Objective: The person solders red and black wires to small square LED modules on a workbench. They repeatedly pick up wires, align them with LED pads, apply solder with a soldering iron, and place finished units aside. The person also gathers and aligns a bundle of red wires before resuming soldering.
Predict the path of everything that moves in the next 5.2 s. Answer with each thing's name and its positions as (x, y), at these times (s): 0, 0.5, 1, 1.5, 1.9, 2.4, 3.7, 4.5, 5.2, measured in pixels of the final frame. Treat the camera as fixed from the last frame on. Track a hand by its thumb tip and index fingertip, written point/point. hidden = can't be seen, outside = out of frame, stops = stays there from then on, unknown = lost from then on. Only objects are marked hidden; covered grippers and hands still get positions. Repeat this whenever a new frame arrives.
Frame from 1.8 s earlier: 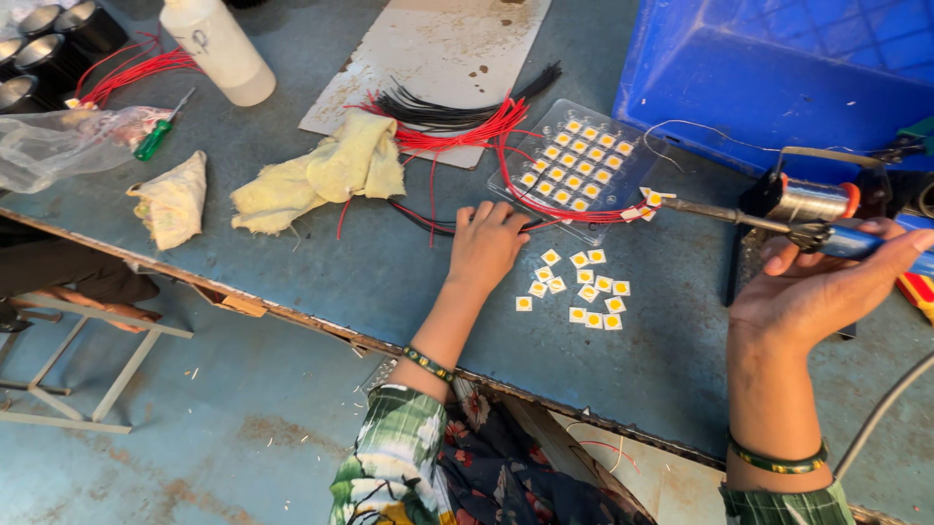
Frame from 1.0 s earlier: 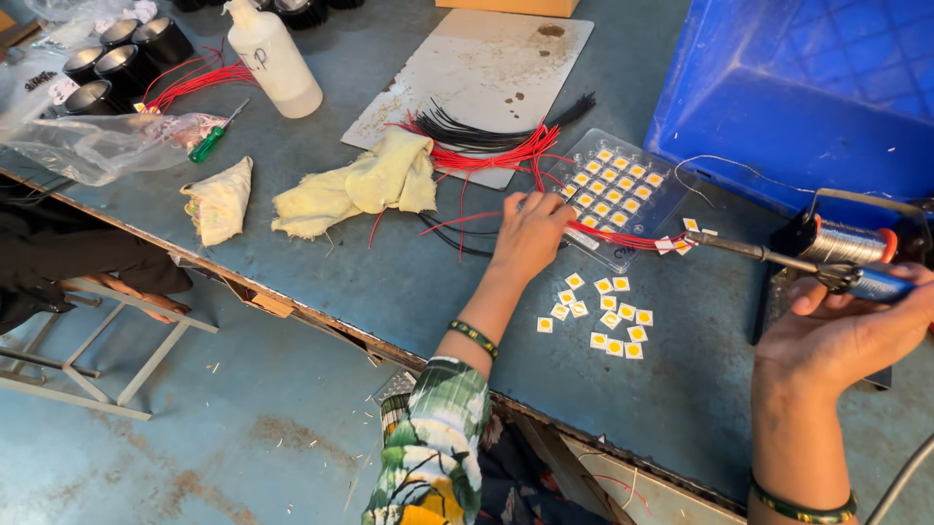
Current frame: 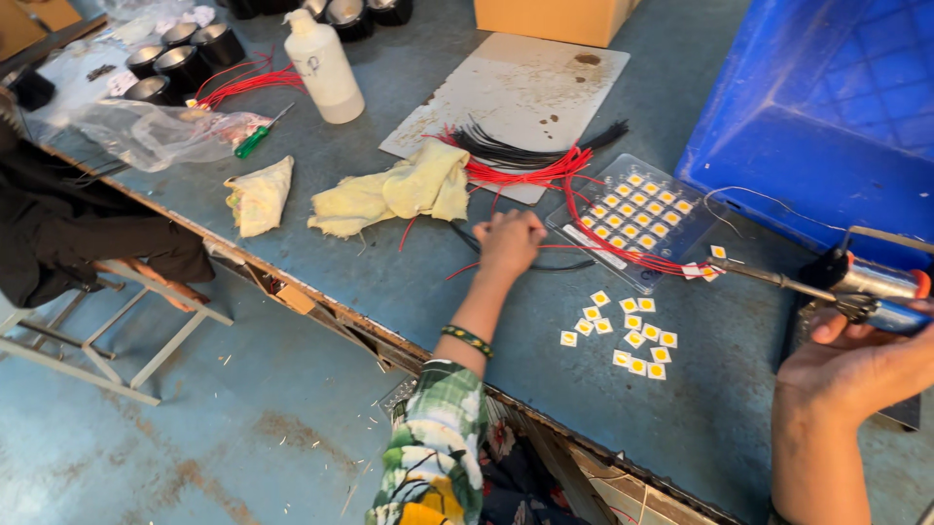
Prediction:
blue-handled soldering iron: (849, 306) (833, 312) (845, 312) (831, 314) (829, 308) (832, 306) outside hidden hidden
few loose black wires: (518, 265) (497, 270) (488, 275) (468, 303) (458, 312) stops
left hand: (543, 228)/(542, 224) (512, 279)/(512, 276) (528, 283)/(534, 276) (488, 314)/(493, 310) (490, 318)/(495, 314) (467, 265)/(465, 258) (455, 276)/(453, 271) (464, 270)/(463, 264) (466, 262)/(466, 259)
right hand: outside/(895, 299) outside/(872, 323) outside/(895, 308) outside/(868, 306) (925, 315)/(868, 306) outside/(883, 293) outside (798, 430)/(840, 396) (736, 440)/(759, 408)

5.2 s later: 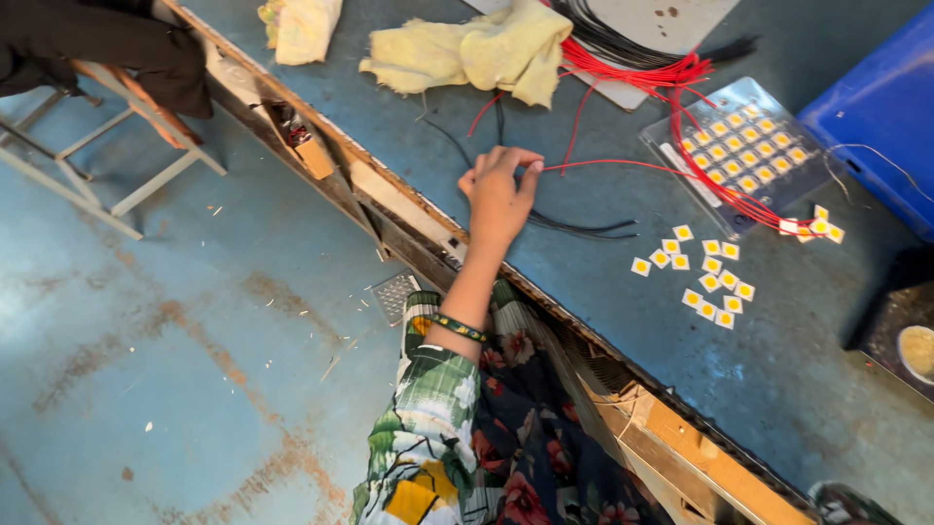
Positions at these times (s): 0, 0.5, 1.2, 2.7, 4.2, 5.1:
bundle of red wires: (635, 76) (635, 76) (635, 76) (635, 76) outside (556, 420)
left hand: (538, 163)/(538, 159) (541, 159)/(542, 156) (546, 150)/(545, 147) (577, 125)/(577, 107) outside (544, 443)/(556, 440)
right hand: (796, 402)/(829, 378) (778, 380)/(810, 361) (711, 327)/(733, 315) (751, 455)/(765, 454) (766, 443)/(789, 439) (624, 458)/(608, 433)

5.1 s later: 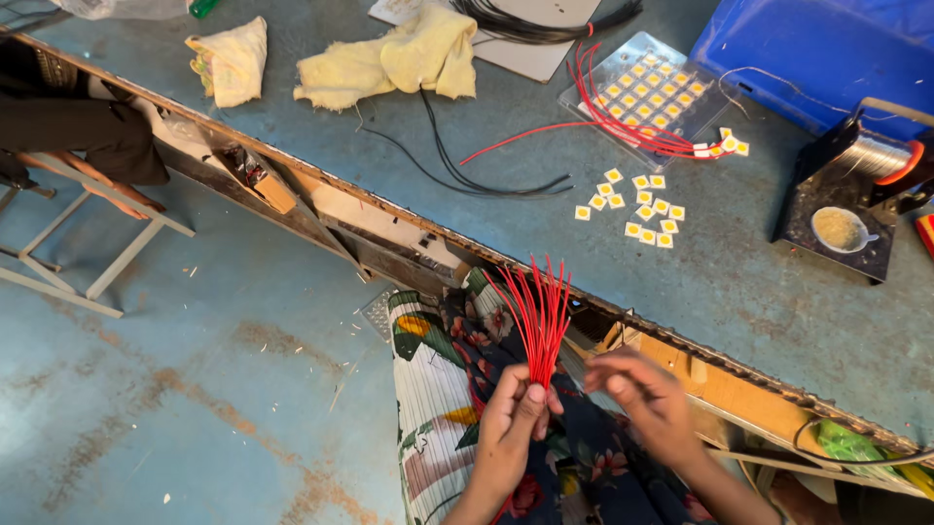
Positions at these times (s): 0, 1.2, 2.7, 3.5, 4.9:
left hand: (537, 386)/(549, 383) (550, 371)/(542, 354) (548, 381)/(540, 359) (536, 370)/(519, 355) (559, 372)/(555, 353)
right hand: (613, 382)/(595, 365) (561, 361)/(570, 345) (562, 329)/(552, 319) (557, 365)/(555, 353) (577, 312)/(570, 313)

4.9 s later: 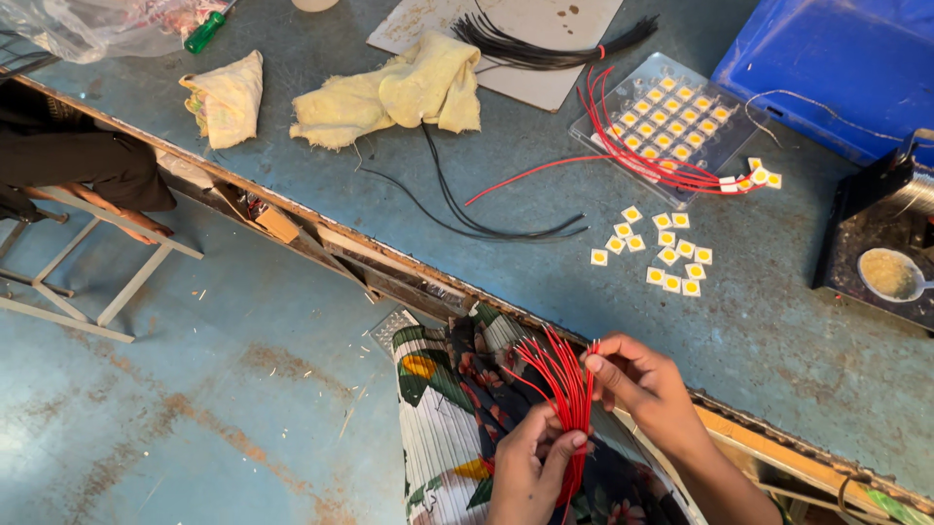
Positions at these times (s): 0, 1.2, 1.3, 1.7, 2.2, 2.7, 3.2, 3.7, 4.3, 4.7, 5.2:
bundle of red wires: (574, 416) (627, 378) (640, 382) (685, 398) (838, 390) (741, 434) (629, 377) (573, 368) (532, 444) (442, 469) (694, 359)
left hand: (579, 432)/(574, 408) (584, 424)/(591, 403) (599, 434)/(606, 418) (596, 462)/(589, 456) (447, 442)/(442, 436) (457, 337)/(460, 319) (552, 435)/(548, 417) (486, 451)/(516, 455) (369, 409)/(398, 461) (373, 423)/(378, 475) (866, 419)/(793, 417)
right hand: (596, 363)/(589, 364) (660, 292)/(651, 339) (670, 290)/(667, 336) (745, 291)/(750, 328) outside (831, 326)/(808, 391) (706, 263)/(693, 324) (572, 338)/(577, 372) (607, 340)/(621, 392) (589, 487)/(564, 451) (564, 415)/(551, 386)

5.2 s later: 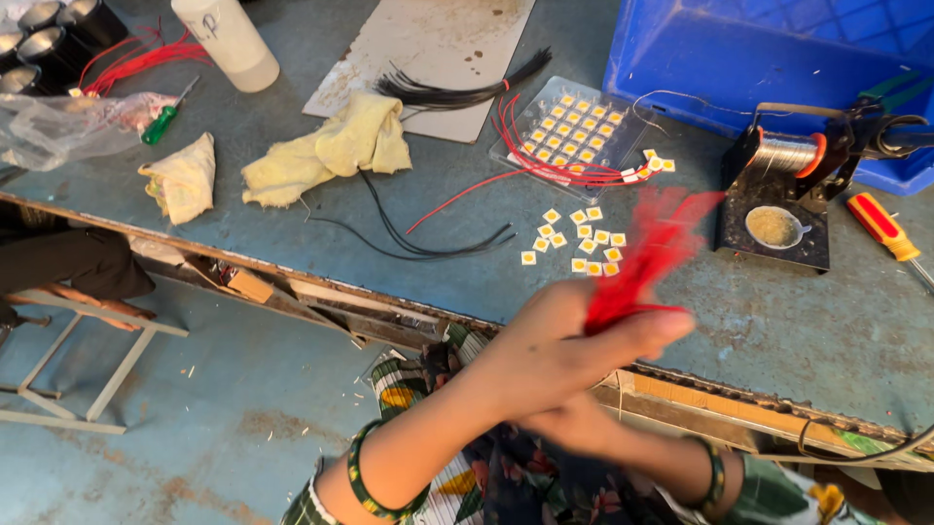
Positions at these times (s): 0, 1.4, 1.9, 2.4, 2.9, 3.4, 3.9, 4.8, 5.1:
bundle of red wires: (598, 321) (662, 267) (394, 331) (455, 432) (454, 438) (453, 445) (483, 407) (437, 399) (500, 199)
left hand: (682, 325)/(652, 343) (791, 307)/(757, 269) (186, 251)/(250, 297) (302, 392)/(335, 394) (294, 392)/(325, 421) (325, 412)/(348, 408) (328, 442)/(357, 419) (319, 363)/(354, 415) (468, 122)/(488, 173)
right hand: (517, 402)/(504, 378) (552, 235)/(575, 253) (513, 380)/(517, 400) (517, 443)/(532, 478) (521, 442)/(545, 479) (495, 477)/(518, 499) (537, 412)/(554, 430) (497, 412)/(521, 416) (538, 278)/(563, 306)

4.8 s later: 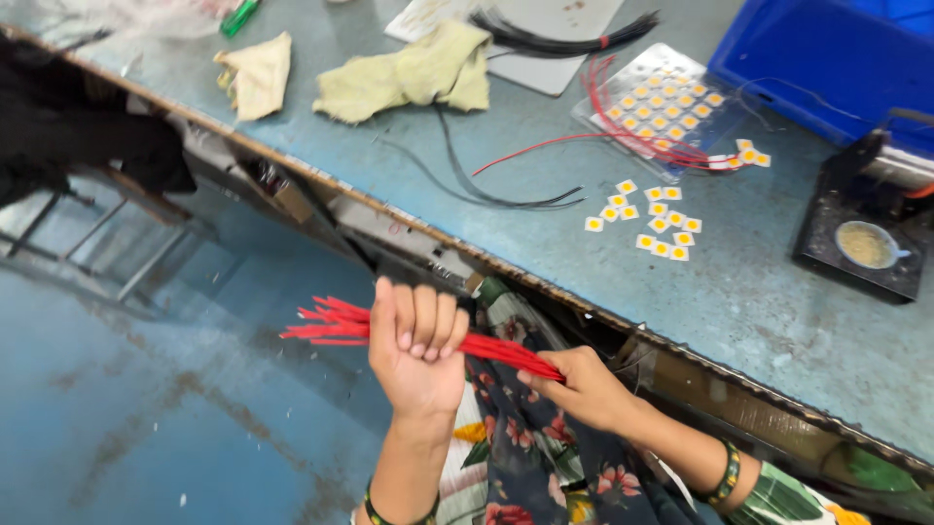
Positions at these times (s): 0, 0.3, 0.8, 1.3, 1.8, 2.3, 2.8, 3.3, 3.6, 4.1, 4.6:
bundle of red wires: (474, 346) (597, 152) (669, 145) (630, 146) (566, 141) (546, 153) (502, 302) (483, 329) (514, 351) (493, 269) (499, 304)
left hand: (377, 281)/(401, 339) (627, 40)/(627, 105) (744, 27)/(696, 103) (642, 30)/(622, 111) (525, 39)/(533, 75) (504, 62)/(523, 139) (329, 320)/(376, 298) (473, 337)/(477, 342) (497, 370)/(512, 399) (492, 263)/(513, 271) (494, 291)/(513, 309)
right hand: (524, 373)/(545, 383) (599, 249)/(616, 283) (617, 227)/(625, 253) (612, 220)/(624, 255) (589, 225)/(605, 257) (593, 242)/(618, 257) (539, 308)/(566, 285) (496, 342)/(512, 305) (503, 328)/(537, 300) (513, 250)/(525, 218) (543, 214)/(522, 149)

